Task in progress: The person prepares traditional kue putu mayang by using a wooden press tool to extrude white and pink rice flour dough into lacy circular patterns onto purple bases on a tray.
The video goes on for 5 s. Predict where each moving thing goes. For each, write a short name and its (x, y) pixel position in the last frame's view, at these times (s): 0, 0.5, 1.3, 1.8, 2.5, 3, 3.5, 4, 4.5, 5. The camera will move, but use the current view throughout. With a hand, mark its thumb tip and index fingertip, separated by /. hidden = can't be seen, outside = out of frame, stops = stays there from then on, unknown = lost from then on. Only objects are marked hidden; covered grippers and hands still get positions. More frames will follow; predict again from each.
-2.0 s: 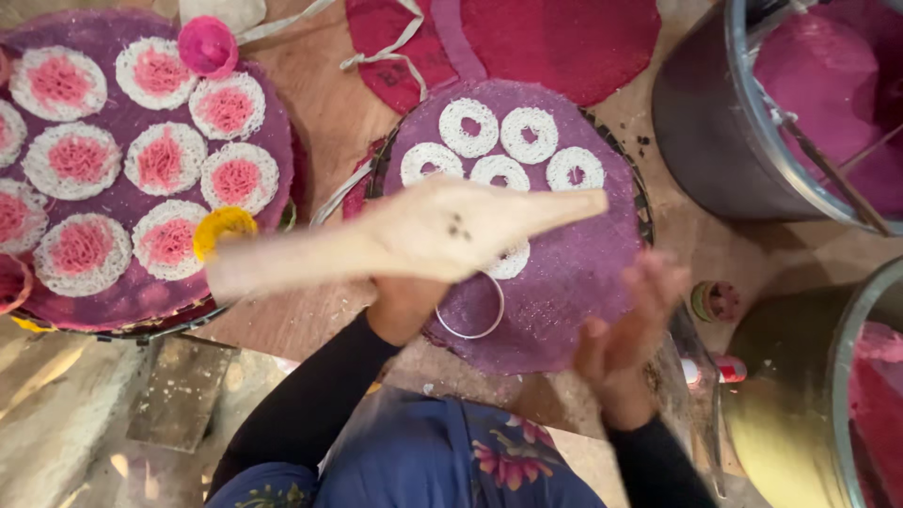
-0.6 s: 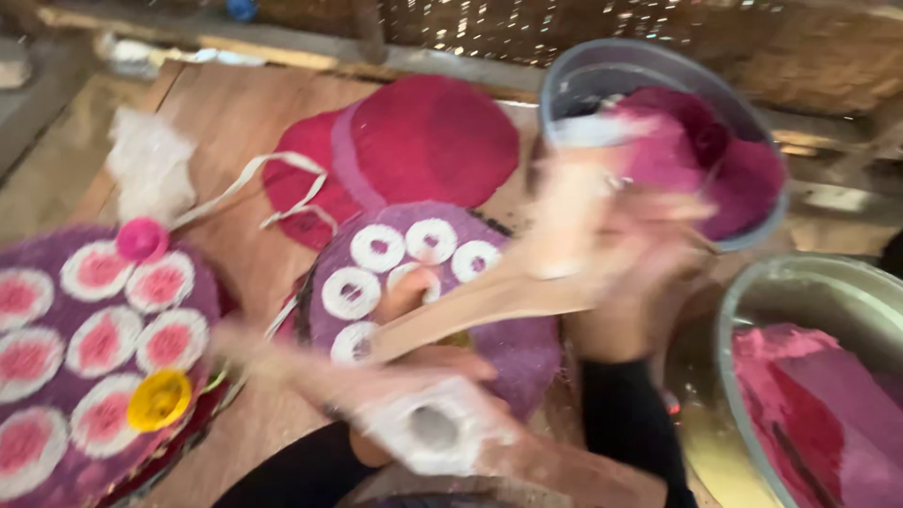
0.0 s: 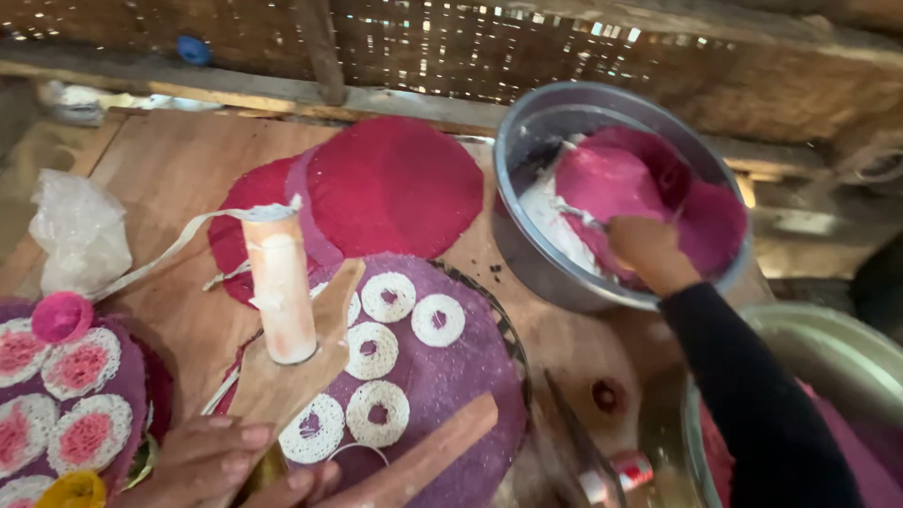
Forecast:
wooden press plunger with pale handle: (292, 360) (329, 339) (333, 339) (281, 368) (286, 369) (226, 332) (244, 314) (310, 394) outside outside
wooden press body with brass barrel: (395, 477) (470, 392) (439, 406) (345, 473) (391, 439) (314, 386) (330, 374) (96, 470) (190, 407) outside
long dough knife: (590, 222) (672, 115) (604, 173) (563, 208) (540, 408) (457, 436) (438, 416) (575, 248) (584, 256) (584, 256)
left hand: (296, 464)/(252, 455) (369, 417)/(321, 418) (380, 405)/(356, 407) (353, 422)/(300, 420) (389, 421)/(368, 396) (317, 362)/(293, 347) (320, 330)/(250, 328) (199, 407)/(181, 350) (235, 445)/(244, 381) outside/(343, 491)
right hand: (613, 229)/(617, 229) (618, 124)/(623, 130) (564, 160)/(568, 158) (577, 205)/(582, 204) (567, 465)/(554, 425) outside/(495, 504) (452, 497)/(449, 468) (585, 240)/(587, 224) (456, 469)/(363, 496) outside/(540, 453)

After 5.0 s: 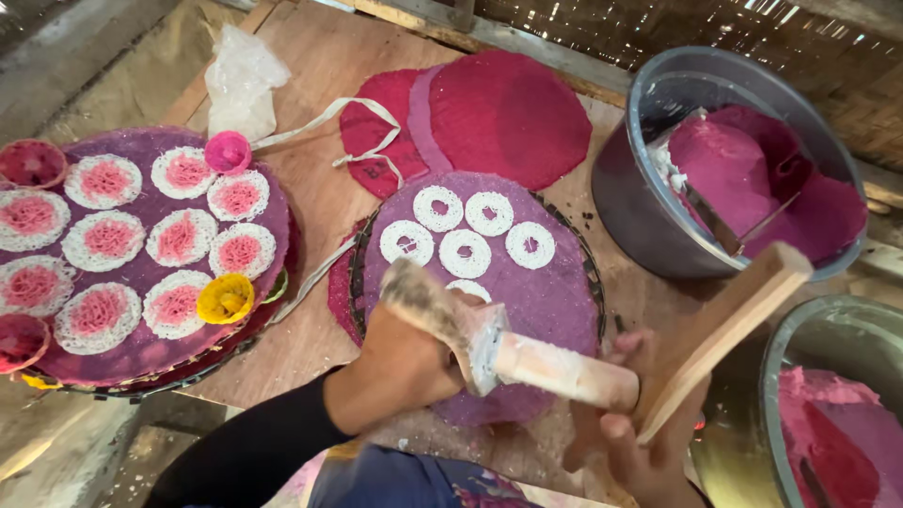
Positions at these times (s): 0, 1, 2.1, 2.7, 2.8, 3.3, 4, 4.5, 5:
wooden press plunger with pale handle: (663, 381) (528, 378) (642, 189) (660, 292) (655, 288) (574, 283) (461, 268) (459, 278) (478, 285)
wooden press body with brass barrel: (473, 343) (458, 378) (595, 183) (613, 270) (614, 265) (503, 289) (423, 301) (422, 305) (448, 313)
left hand: (488, 369)/(491, 324) (479, 406)/(477, 364) (359, 283)/(329, 269) (364, 227)/(365, 228) (370, 232)/(369, 236) (382, 163)/(407, 124) (297, 237)/(342, 212) (292, 217)/(326, 232) (328, 226)/(350, 239)
right hand: (611, 417)/(678, 337) (541, 464)/(518, 372) (611, 254)/(602, 223) (610, 352)/(603, 338) (614, 346)/(607, 336) (600, 373)/(566, 329) (536, 299)/(520, 304) (531, 310)/(526, 305) (536, 315)/(546, 324)

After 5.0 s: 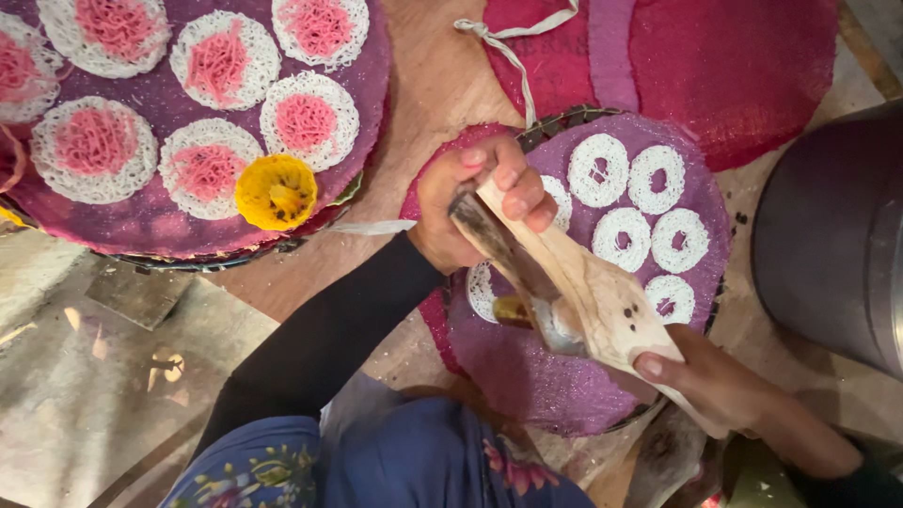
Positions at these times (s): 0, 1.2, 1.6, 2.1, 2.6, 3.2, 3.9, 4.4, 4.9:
wooden press plunger with pale handle: (607, 303) (640, 281) (609, 276) (532, 227) (523, 229) (584, 253) outside outside outside
wooden press body with brass barrel: (550, 313) (574, 276) (517, 286) (469, 268) (467, 274) (531, 298) (882, 434) (835, 459) (820, 411)
thin white ring mold: (497, 291) (497, 291) (497, 291) (498, 291) (518, 303) (592, 349) (523, 255) stops
round woven tray with purple cloth and white dough rings: (586, 271) (586, 271) (586, 271) (586, 271) (586, 271) (586, 271) (571, 270) (565, 265) (555, 236)
left hand: (475, 152)/(495, 185) (534, 188)/(561, 212) (584, 302)/(591, 250) (533, 281)/(522, 214) (529, 289)/(515, 221) (584, 336)/(584, 268) (613, 465)/(630, 439) (597, 454)/(620, 447) (445, 362)/(479, 367)
right hand: (640, 355)/(629, 347) (640, 349)/(646, 354) (544, 325)/(544, 276) (497, 307)/(513, 274) (513, 325)/(542, 268) (605, 372)/(637, 325) (785, 497)/(803, 452) outside/(774, 471) (749, 478)/(762, 452)

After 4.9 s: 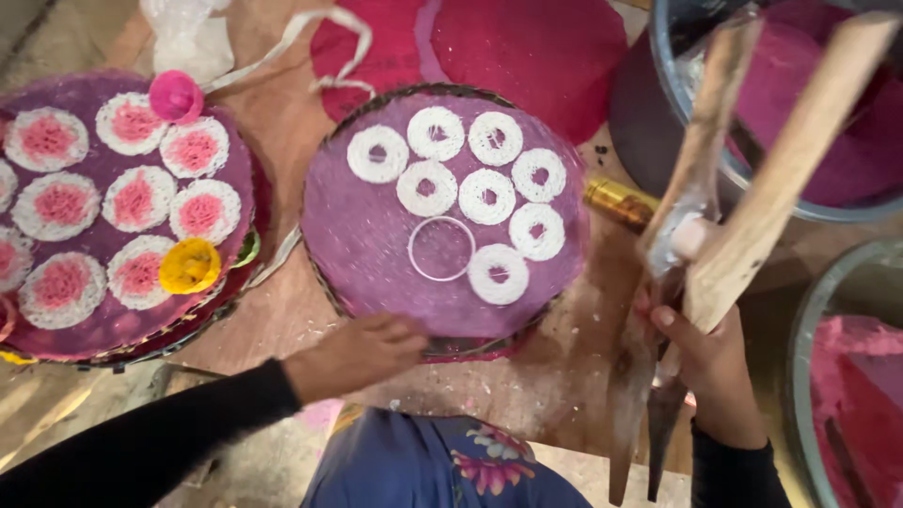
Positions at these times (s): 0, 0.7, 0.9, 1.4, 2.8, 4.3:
wooden press plunger with pale handle: (762, 205) (463, 200) (440, 199) (432, 209) (426, 226) (417, 182)
wooden press body with brass barrel: (674, 226) (425, 232) (413, 236) (409, 237) (398, 247) (370, 220)
left hand: (391, 362)/(421, 351) (203, 83)/(306, 82) (231, 117)/(297, 147) (242, 116)/(284, 162) (264, 155)/(289, 188) (432, 217)/(411, 165)
right hand: (658, 311)/(664, 287) (540, 225)/(521, 251) (506, 202)/(497, 250) (493, 213)/(512, 242) (470, 231)/(521, 265) (417, 270)/(413, 234)

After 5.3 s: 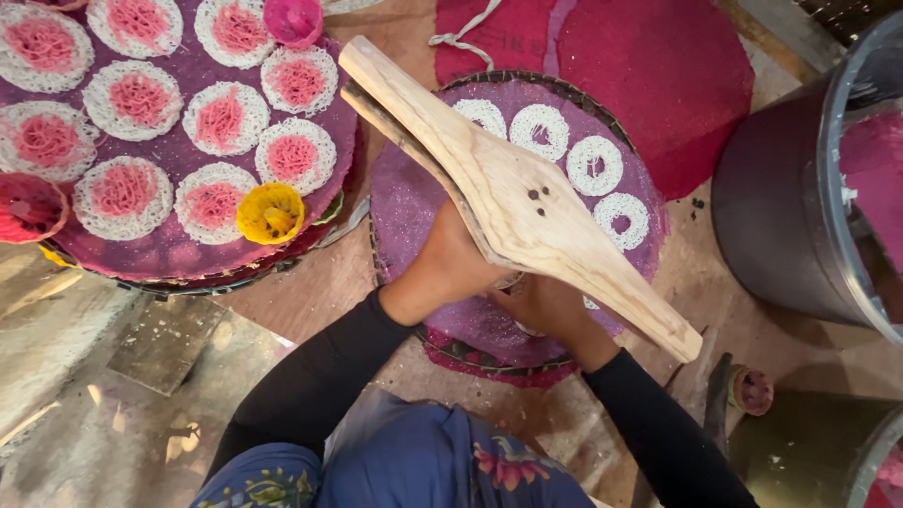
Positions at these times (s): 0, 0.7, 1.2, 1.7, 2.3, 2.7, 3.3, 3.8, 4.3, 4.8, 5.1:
wooden press plunger with pale handle: (525, 205) (497, 199) (496, 208) (566, 320) outside outside (730, 293) (679, 205) (642, 113) (582, 103) (634, 156)
wooden press body with brass barrel: (473, 237) (447, 232) (451, 240) (474, 252) (576, 392) (506, 338) outside (646, 378) (653, 239) (611, 229) (628, 293)
thin white ring mold: (508, 282) (480, 325) (478, 323) (487, 329) stops
long dough knife: hidden hidden (879, 280) (879, 280) (879, 280) (879, 280) (879, 280) outside (849, 369) (742, 413) (701, 330)
left hand: (537, 252)/(527, 194) (517, 250)/(505, 188) (524, 263)/(511, 201) (589, 357)/(605, 325) (529, 387)/(566, 356) (514, 397)/(534, 356) (644, 413)/(651, 451) (635, 338)/(665, 307) (696, 192)/(671, 187) (638, 191)/(595, 141) (665, 231)/(616, 194)
right hand: (484, 290)/(503, 232) (473, 366)/(505, 283) (457, 362)/(504, 299) (703, 340)/(695, 314) (712, 451)/(825, 476) (820, 426)/(865, 426) (832, 232)/(879, 207) outside outside (782, 502)/(812, 454) (645, 382)/(690, 352)

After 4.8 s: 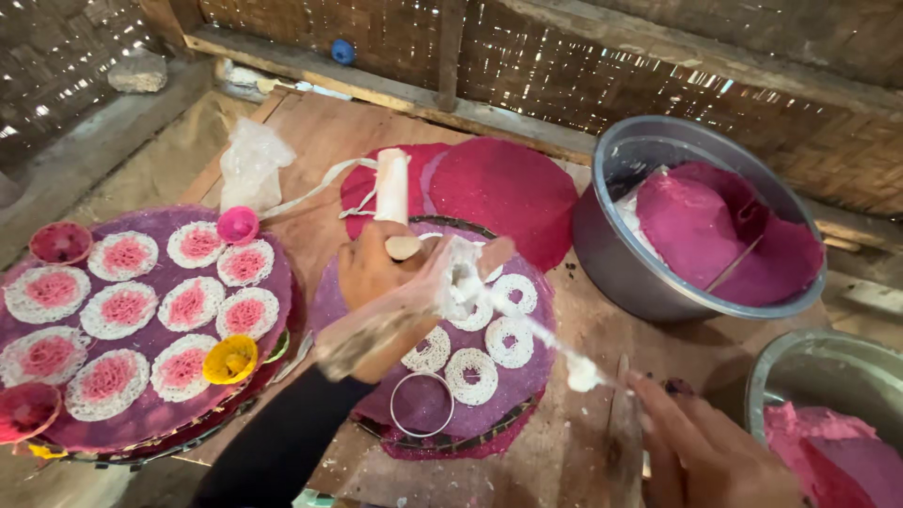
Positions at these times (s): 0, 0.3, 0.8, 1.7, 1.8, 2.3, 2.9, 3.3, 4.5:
wooden press plunger with pale handle: (394, 219) (429, 234) (377, 232) (400, 223) (387, 215) (445, 273) (598, 327) (595, 349) (623, 351)
wooden press body with brass barrel: (449, 282) (471, 314) (419, 287) (454, 330) (456, 312) (290, 273) (351, 247) (450, 305) (438, 289)
long dough knife: (564, 356) (499, 309) (540, 378) (507, 352) (512, 359) (555, 322) (638, 253) stops
left hand: (452, 254)/(412, 236) (468, 267)/(433, 259) (453, 257)/(424, 242) (463, 262)/(468, 249) (451, 249)/(457, 232) (357, 184)/(347, 170) (389, 262)/(382, 247) (497, 307)/(475, 286) (467, 298)/(455, 279)
right hand: (646, 416)/(633, 368) (521, 375)/(529, 337) (589, 424)/(583, 393) (563, 419)/(546, 362) (573, 435)/(555, 382) (655, 247)/(656, 241) (617, 331)/(555, 323) (539, 373)/(628, 323) (563, 389)/(652, 323)

